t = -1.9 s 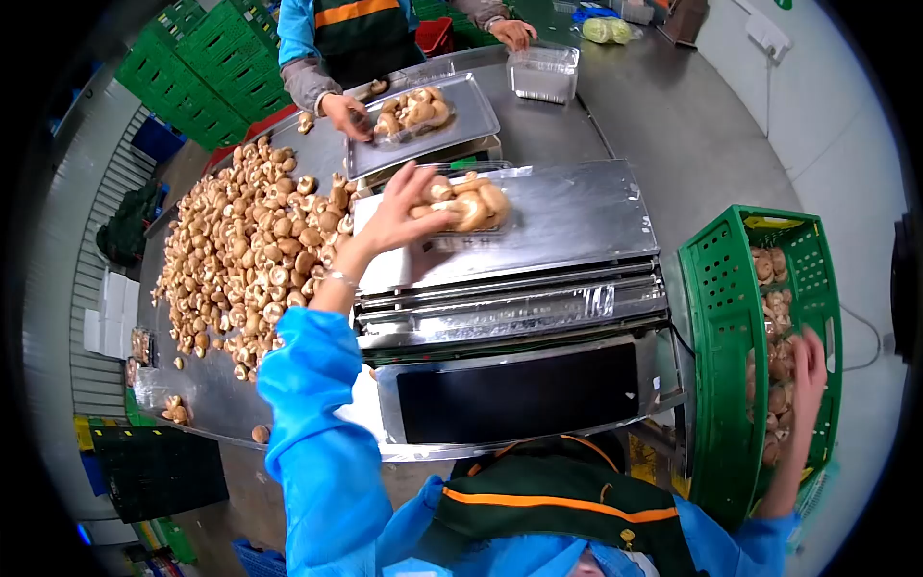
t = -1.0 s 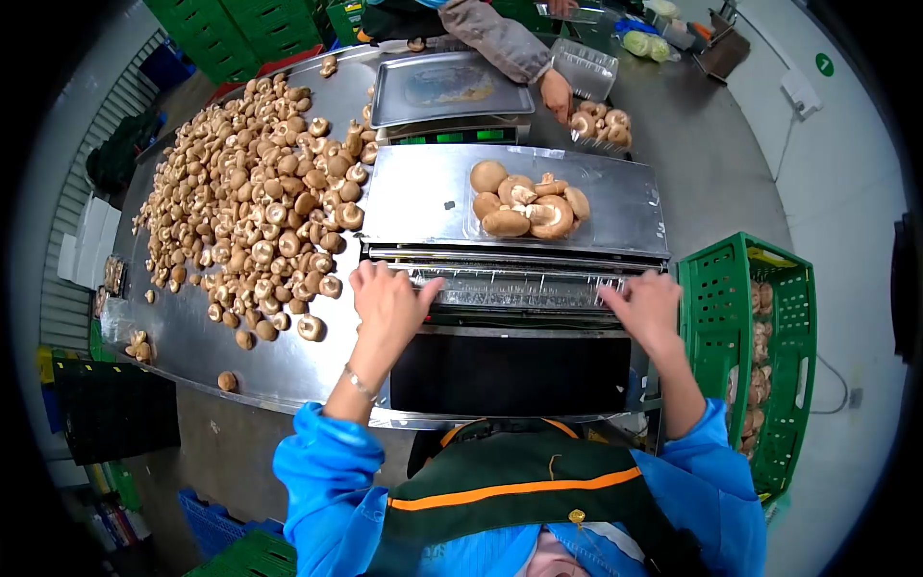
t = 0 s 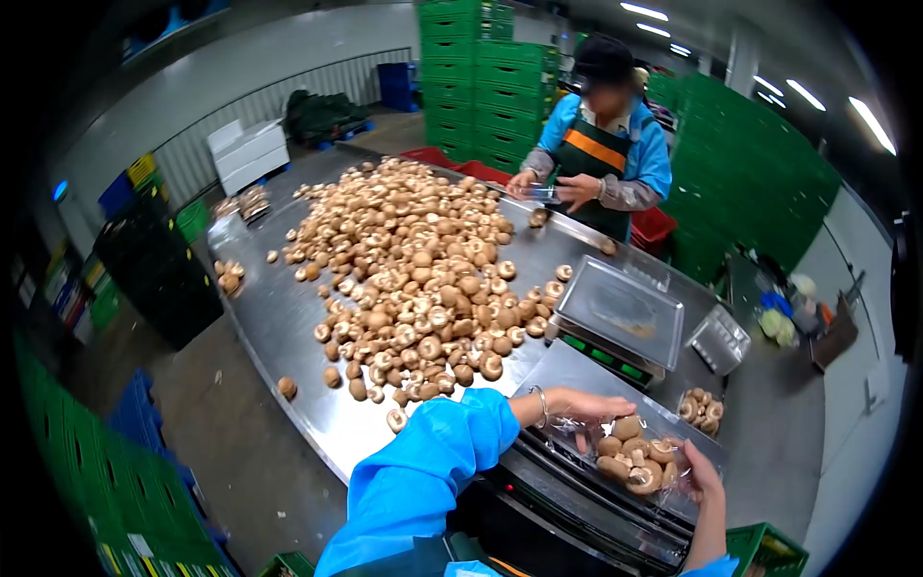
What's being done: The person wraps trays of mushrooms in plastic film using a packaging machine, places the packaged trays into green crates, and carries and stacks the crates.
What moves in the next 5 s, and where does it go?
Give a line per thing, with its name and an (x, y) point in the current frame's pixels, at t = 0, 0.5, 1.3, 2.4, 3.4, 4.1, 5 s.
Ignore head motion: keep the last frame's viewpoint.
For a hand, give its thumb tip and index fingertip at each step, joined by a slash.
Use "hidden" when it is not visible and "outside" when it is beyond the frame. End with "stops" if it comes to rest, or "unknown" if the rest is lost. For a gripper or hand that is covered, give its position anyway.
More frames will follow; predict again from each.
clear tray of mushrooms: (639, 456) (562, 575) outside hidden hidden hidden hidden
clear tray of mushrooms: (701, 410) (701, 410) (701, 410) (701, 410) hidden (649, 444) (668, 454)
left hand: (635, 403)/(632, 423) (535, 522)/(535, 532) outside/(472, 576) outside unknown
right hand: (687, 440)/(667, 447) (636, 565)/(621, 561) outside unknown

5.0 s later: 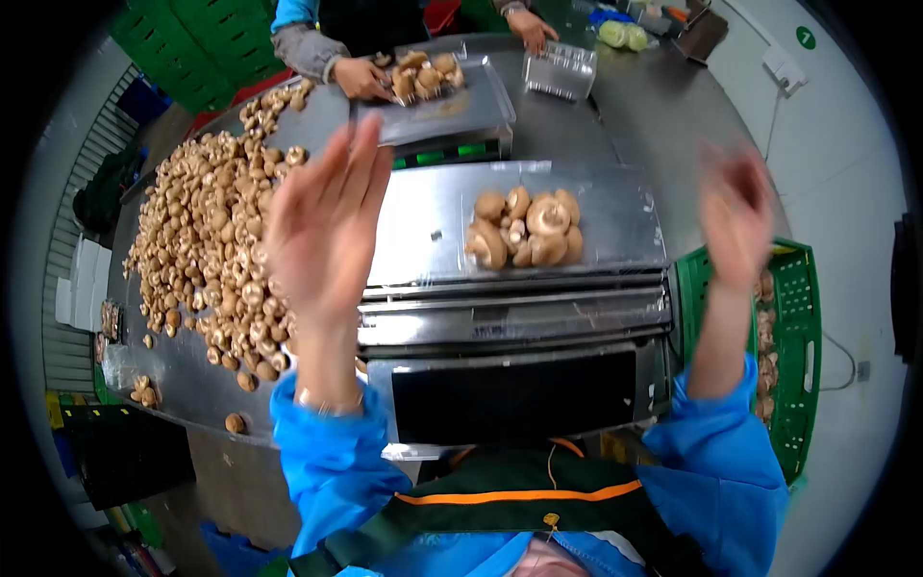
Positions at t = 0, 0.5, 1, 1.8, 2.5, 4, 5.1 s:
clear tray of mushrooms: hidden hidden hidden hidden (768, 481) (573, 512) hidden
clear tray of mushrooms: (524, 229) (518, 233) (522, 406) (513, 474) (729, 271) (711, 197) (711, 197)
green plastic crate: (764, 353) (764, 353) (764, 353) (764, 353) (764, 353) (624, 489) (591, 504)
left hand: (306, 189)/(341, 192) (468, 190)/(485, 202) (430, 414)/(446, 414) (480, 456)/(483, 454) (757, 287)/(736, 247) (658, 411)/(674, 398) (624, 444)/(630, 445)
right hand: (737, 185)/(732, 188) (569, 187)/(551, 197) (583, 382)/(565, 370) (523, 462)/(517, 450) (774, 481)/(784, 473) (491, 541)/(493, 546) (615, 498)/(605, 502)

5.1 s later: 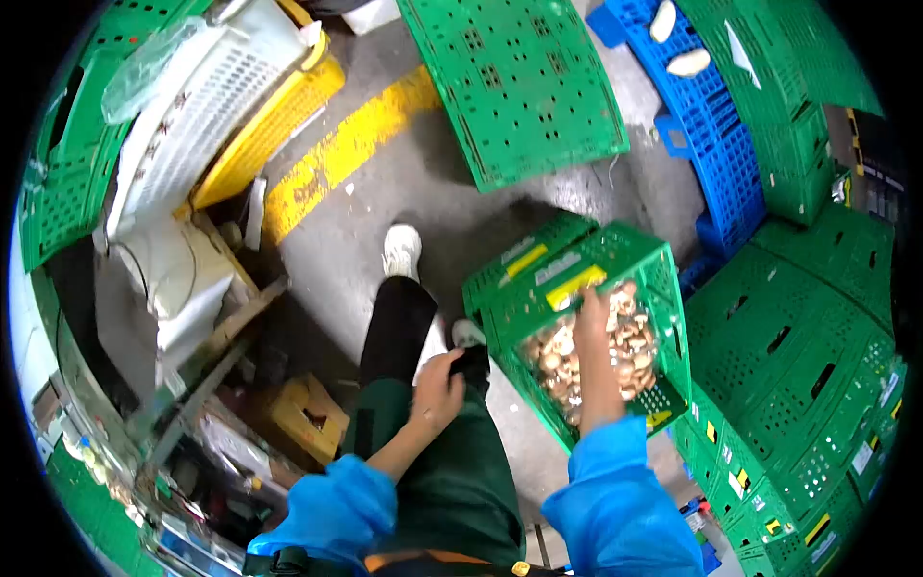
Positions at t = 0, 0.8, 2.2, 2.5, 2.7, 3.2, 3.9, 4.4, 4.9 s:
green plastic crate: (588, 339) (551, 273) (551, 273) hidden hidden hidden hidden hidden hidden
green plastic crate: (512, 79) (478, 45) (634, 81) hidden hidden hidden hidden hidden (86, 469)
left hand: (455, 377)/(456, 354) (360, 339)/(362, 321) unknown
right hand: (582, 292)/(587, 287) (553, 160)/(538, 170) (775, 15)/(786, 39) unknown

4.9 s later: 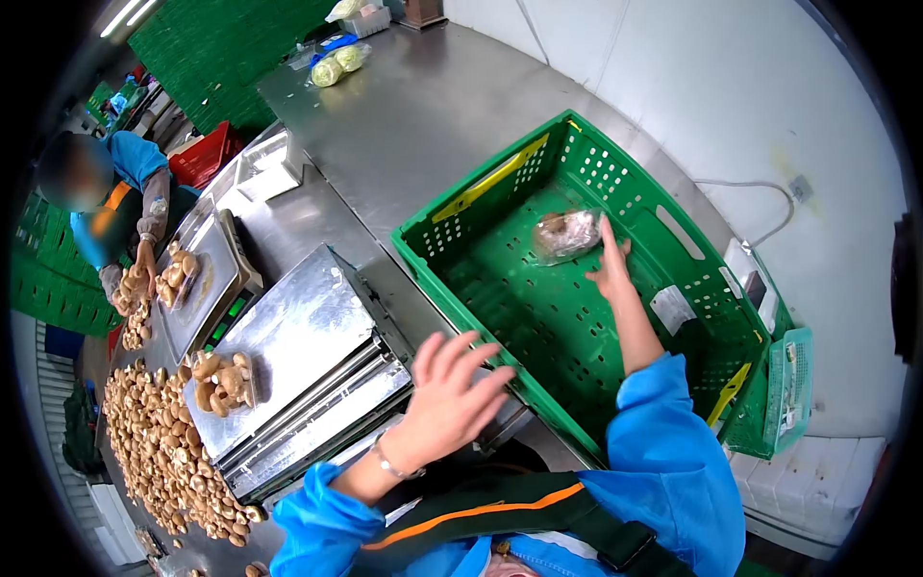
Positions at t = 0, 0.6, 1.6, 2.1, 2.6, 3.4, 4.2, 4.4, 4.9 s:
clear tray of mushrooms: (565, 235) (492, 278) (541, 215) (525, 253) stops
clear tray of mushrooms: (224, 382) (224, 382) (224, 382) (215, 426) (228, 420) (238, 410) (252, 392) stops
left hand: (494, 401)/(501, 375) (324, 430)/(325, 422) (177, 401)/(175, 393) (218, 440)/(216, 425) (224, 450)/(222, 437) (224, 457)/(211, 437) (240, 481)/(239, 486) (218, 518)/(221, 530) (181, 383)/(196, 375)
right hand: (603, 221)/(622, 238) (513, 274)/(519, 274) (551, 200)/(560, 202) (252, 400)/(236, 366) (197, 420)/(201, 396) (199, 424)/(204, 401) (317, 436)/(336, 430) (326, 469)/(341, 484) (220, 344)/(224, 341)

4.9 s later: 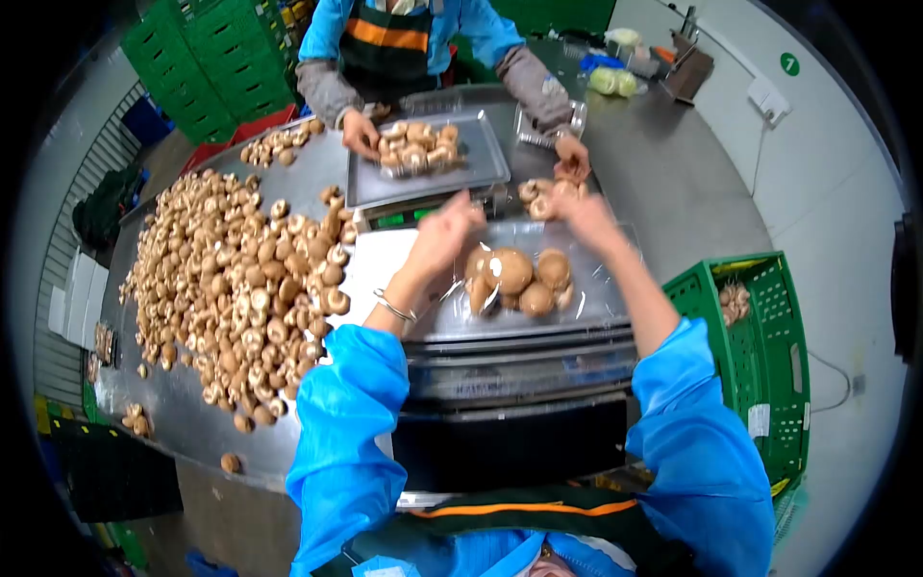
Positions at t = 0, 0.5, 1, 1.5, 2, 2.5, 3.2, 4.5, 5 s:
clear tray of mushrooms: (519, 281) (531, 351) (510, 447) (499, 514) (702, 469) (743, 350) stops
clear tray of mushrooms: (548, 196) (548, 196) (548, 196) (548, 196) (548, 196) (558, 200) (595, 179) (501, 306) (512, 290)
left hand: (462, 218)/(477, 223) (459, 320)/(484, 316) (417, 429)/(428, 439) (444, 503)/(450, 505) (652, 457)/(659, 440) (528, 211)/(525, 219) (552, 174)/(544, 170) (351, 454)/(352, 477) (458, 247)/(471, 252)
right hand: (563, 216)/(557, 217) (592, 300)/(567, 315) (598, 419)/(583, 415) (556, 494)/(557, 483) (751, 444)/(734, 426) (761, 358)/(752, 357) (775, 374)/(770, 373) (700, 417)/(705, 420) (542, 238)/(531, 245)

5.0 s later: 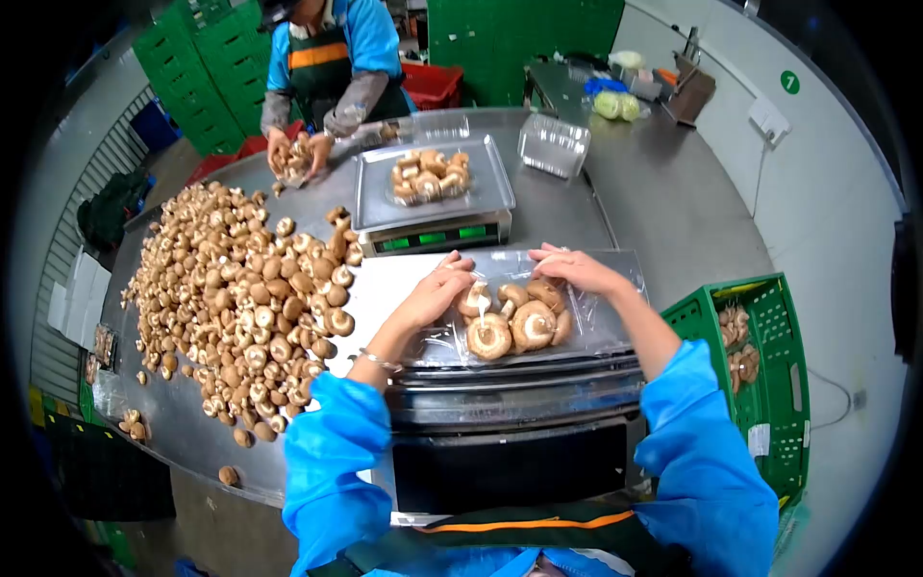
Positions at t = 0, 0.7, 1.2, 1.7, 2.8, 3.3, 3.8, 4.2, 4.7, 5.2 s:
clear tray of mushrooms: (515, 316) (524, 474) (518, 506) (528, 537) (750, 410) stops
clear tray of mushrooms: (430, 176) (430, 176) (430, 176) (430, 176) (429, 176) (463, 187) (515, 306) (515, 306) (515, 306) (529, 394)
left hand: (464, 274)/(476, 279) (444, 488)/(463, 474) (402, 483)/(406, 494) (533, 512)/(544, 501) (385, 189)/(388, 192) (408, 206)/(412, 209) (420, 403)/(398, 387) (389, 436)/(381, 456) (461, 242)/(470, 243) (464, 366)/(489, 357)
right hand: (546, 266)/(535, 272) (583, 454)/(565, 445) (625, 481)/(626, 470) (597, 543)/(574, 545) (773, 420)/(768, 423) (663, 311)/(667, 279) (622, 378)/(641, 366) (637, 423)/(645, 438) (544, 252)/(535, 246) (591, 348)/(566, 359)

